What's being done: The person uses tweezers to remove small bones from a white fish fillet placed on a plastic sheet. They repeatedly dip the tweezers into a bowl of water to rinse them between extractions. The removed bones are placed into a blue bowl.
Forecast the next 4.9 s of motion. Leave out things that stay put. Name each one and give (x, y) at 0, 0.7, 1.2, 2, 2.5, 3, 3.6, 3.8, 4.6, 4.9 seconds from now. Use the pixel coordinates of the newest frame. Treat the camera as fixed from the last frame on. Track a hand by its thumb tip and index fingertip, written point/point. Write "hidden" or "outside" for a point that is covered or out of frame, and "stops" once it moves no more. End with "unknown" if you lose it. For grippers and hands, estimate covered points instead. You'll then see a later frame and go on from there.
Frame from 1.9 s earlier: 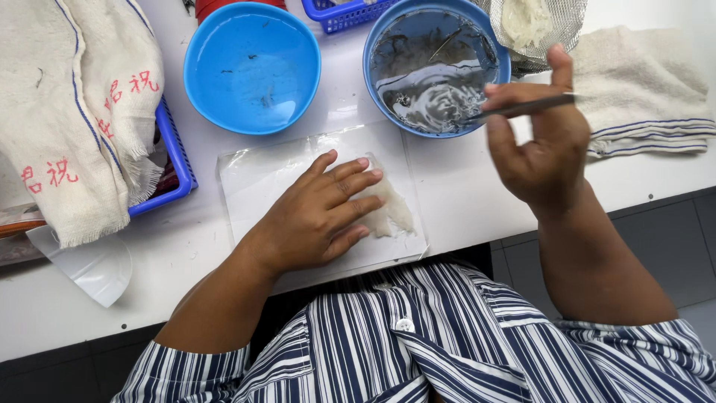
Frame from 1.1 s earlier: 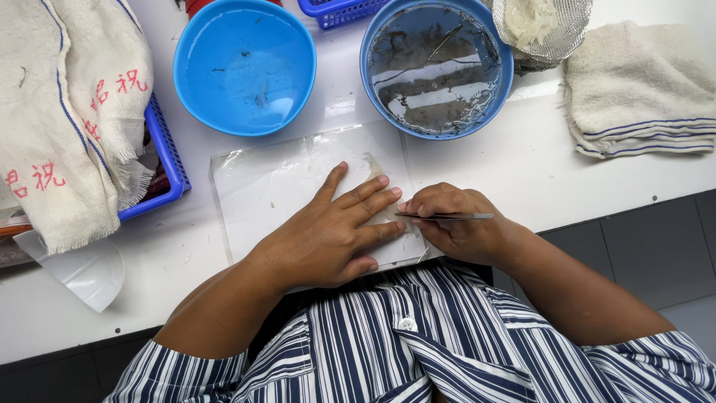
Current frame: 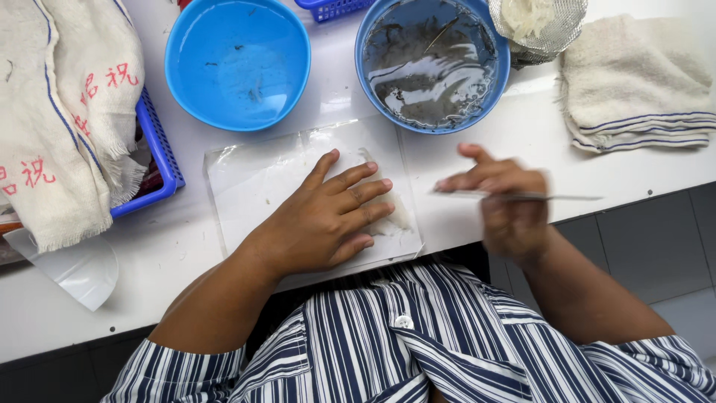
metal tweezers: (517, 196) (454, 219) (462, 220) (462, 215) (461, 220) (458, 217) (465, 210) (475, 211) (463, 204) (463, 201)
left hand: (372, 238)/(391, 209) (375, 242)/(392, 208) (376, 241)/(392, 207) (376, 242)/(393, 208) (375, 241)/(394, 206) (375, 242)/(393, 207) (382, 259)/(404, 219) (381, 255)/(401, 219) stops
right hand: (492, 195)/(487, 191) (422, 219)/(431, 218) (430, 219)/(438, 220) (431, 213)/(439, 214) (429, 218)/(440, 220) (429, 217)/(436, 218) (430, 215)/(443, 212) (437, 210)/(450, 210) (435, 209)/(440, 206) (433, 208)/(439, 203)

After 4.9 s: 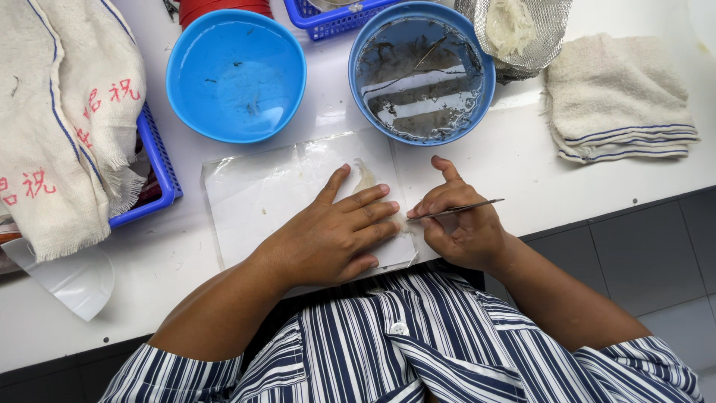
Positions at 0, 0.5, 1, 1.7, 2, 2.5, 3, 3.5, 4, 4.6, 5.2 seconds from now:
metal tweezers: (455, 209) (454, 210) (465, 207) (458, 208) (453, 209) (541, 120) (439, 220) (461, 205) (456, 204) (458, 204) (530, 151)
left hand: (376, 261)/(395, 227) (377, 260)/(396, 226) (375, 261)/(396, 227) (375, 261)/(396, 226) (374, 261)/(395, 226) (351, 232)/(364, 211) (367, 256)/(380, 228) (369, 255)/(380, 227) (370, 261)/(391, 220) (370, 262)/(390, 221) (376, 259)/(394, 211)
right hand: (426, 217)/(432, 211) (424, 218)/(429, 212) (434, 214)/(443, 210) (428, 218)/(433, 211) (428, 218)/(429, 212) (519, 120)/(504, 113) (409, 226)/(417, 221) (424, 212)/(440, 204) (421, 210)/(434, 204) (423, 209)/(437, 203) (504, 142)/(497, 132)

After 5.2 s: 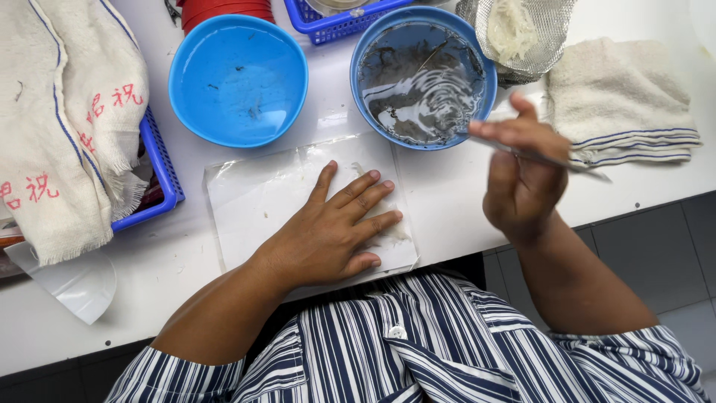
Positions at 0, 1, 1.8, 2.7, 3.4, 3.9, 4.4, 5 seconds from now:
metal tweezers: (534, 156) (513, 124) (394, 239) (397, 252) (525, 164) (418, 221) (422, 221) (423, 227)
left hand: (379, 262)/(396, 214) (344, 229)/(357, 202) (329, 242)/(334, 232) (330, 230)/(334, 227) (333, 241)/(354, 227) (342, 242)/(362, 226) (340, 240)/(362, 229) (338, 238)/(360, 233)
right hand: (507, 147)/(501, 136) (488, 113)/(481, 109) (367, 241)/(373, 237) (366, 248)/(376, 254) (490, 145)/(493, 146) (389, 218)/(395, 219) (396, 212)/(401, 218) (393, 231)/(400, 228)

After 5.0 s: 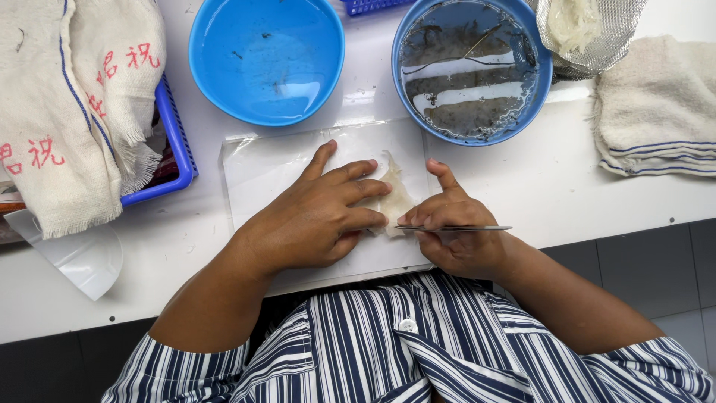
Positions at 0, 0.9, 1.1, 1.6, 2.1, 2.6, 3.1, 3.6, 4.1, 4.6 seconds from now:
metal tweezers: (453, 228) (449, 226) (447, 227) (453, 226) (447, 227) (449, 225) (446, 225) (537, 129) (455, 208) (449, 215)
left hand: (359, 231)/(383, 228) (363, 234)/(384, 232) (365, 247)/(388, 244) (364, 245)/(381, 246) (364, 247)/(385, 245) (364, 245)/(383, 246) (364, 246)/(383, 246) (360, 241)/(379, 231) (362, 242)/(392, 219) (360, 243)/(391, 220)
right hand: (418, 229)/(429, 228) (417, 227)/(426, 224) (415, 231)/(421, 226) (419, 228)/(432, 226) (415, 231)/(422, 226) (416, 227)/(425, 226) (416, 229)/(422, 226) (521, 118)/(517, 114) (427, 213)/(435, 201) (422, 216)/(428, 209)

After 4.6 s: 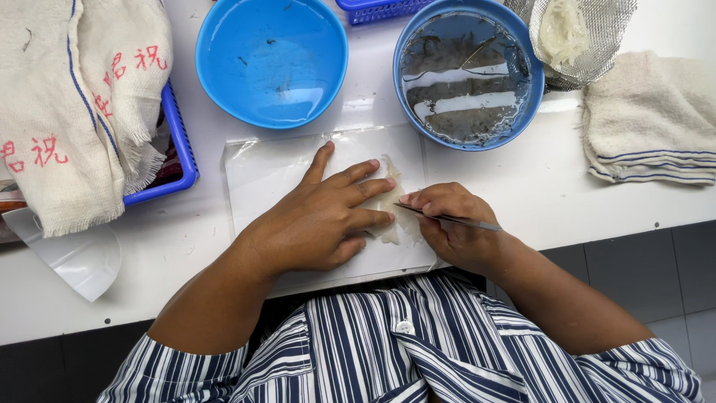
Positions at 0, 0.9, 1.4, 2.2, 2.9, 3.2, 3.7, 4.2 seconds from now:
metal tweezers: (447, 217) (462, 189) (461, 192) (455, 189) (461, 192) (461, 191) (461, 190) (546, 126)
left hand: (360, 245)/(391, 222) (370, 237)/(396, 195) (370, 238)/(396, 196) (370, 238)/(396, 196) (369, 238)/(395, 196) (369, 238)/(396, 196) (369, 237)/(395, 197) (370, 235)/(396, 205)
right hand: (421, 218)/(428, 211) (432, 189)/(448, 180) (431, 190)/(446, 183) (427, 190)/(439, 181) (430, 191)/(443, 185) (431, 191)/(443, 183) (433, 191)/(444, 184) (530, 119)/(529, 111)

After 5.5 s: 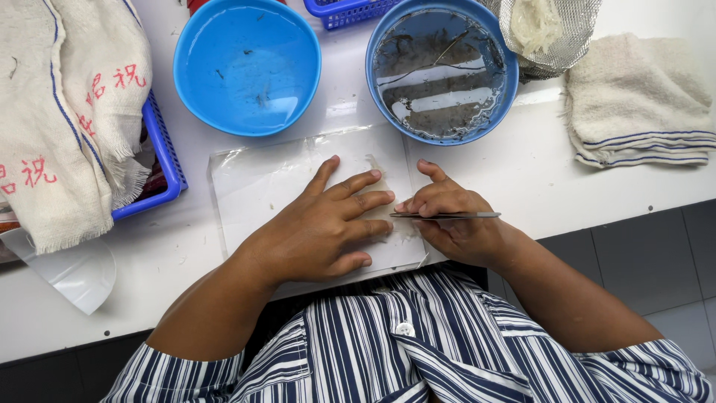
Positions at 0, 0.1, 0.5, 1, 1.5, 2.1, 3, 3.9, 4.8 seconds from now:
metal tweezers: (445, 215) (444, 217) (448, 219) (458, 218) (524, 206) (434, 218) (433, 220) (526, 135) (410, 213)
left hand: (368, 258)/(390, 229) (367, 260)/(390, 229) (368, 260)/(389, 229) (366, 259)/(388, 230) (353, 238)/(364, 216) (354, 254)/(375, 229) (354, 254)/(375, 230) (335, 231)/(349, 215) (337, 245)/(351, 225)
right hand: (419, 222)/(426, 217) (418, 221)/(424, 218) (419, 223)/(430, 220) (424, 220)/(438, 220) (497, 203)/(500, 198) (407, 216)/(414, 216) (405, 219)/(411, 219) (496, 124)/(501, 112) (388, 211)/(389, 207)

